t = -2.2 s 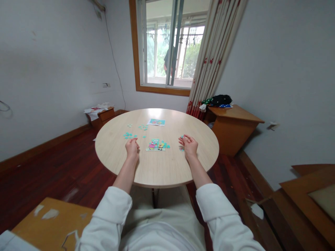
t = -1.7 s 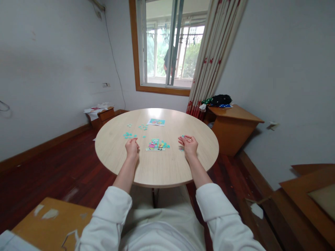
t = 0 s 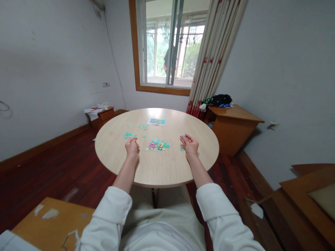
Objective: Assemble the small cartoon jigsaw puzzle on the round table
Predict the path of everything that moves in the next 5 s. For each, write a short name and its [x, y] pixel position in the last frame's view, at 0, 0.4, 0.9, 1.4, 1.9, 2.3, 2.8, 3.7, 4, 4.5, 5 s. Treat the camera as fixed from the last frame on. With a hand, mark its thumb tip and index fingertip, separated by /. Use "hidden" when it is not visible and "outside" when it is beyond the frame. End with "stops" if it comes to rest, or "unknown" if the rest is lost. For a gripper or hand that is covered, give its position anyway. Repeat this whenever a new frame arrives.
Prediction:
small turquoise jigsaw piece: [183, 137] [184, 137] [183, 139] [184, 137] [172, 139] [160, 144] [159, 146] [146, 141] [147, 144] stops
left hand: [136, 141]/[136, 139] [136, 141]/[136, 139] [136, 141]/[136, 139] [136, 140]/[136, 139] [150, 141]/[150, 139] [162, 148]/[161, 146] [160, 147]/[159, 147] [146, 142]/[146, 141] [147, 144]/[146, 145] stops
right hand: [183, 137]/[185, 136] [183, 136]/[186, 136] [183, 136]/[184, 138] [183, 137]/[185, 135] [171, 140]/[173, 137] [160, 148]/[160, 144] [160, 149]/[159, 144] [159, 151]/[157, 151] stops

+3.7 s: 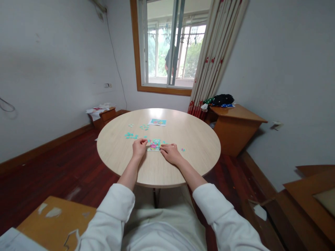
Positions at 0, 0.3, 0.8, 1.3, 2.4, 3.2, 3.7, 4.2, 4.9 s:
small blue jigsaw piece: [183, 150] [183, 150] [183, 150] [183, 150] [183, 150] [183, 150] [183, 149] [183, 149] [178, 143]
right hand: [161, 151]/[158, 151] [161, 151]/[160, 153] [161, 152]/[159, 153] [161, 152]/[159, 153] [161, 152]/[159, 153] [185, 143]/[182, 144] [181, 149]/[182, 149] [181, 149]/[181, 147] [176, 141]/[178, 143]

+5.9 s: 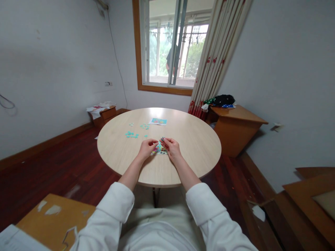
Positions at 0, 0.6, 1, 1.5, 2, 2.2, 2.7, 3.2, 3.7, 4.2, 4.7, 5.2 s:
right hand: [163, 139]/[165, 139] [160, 141]/[161, 139] [159, 142]/[161, 141] stops

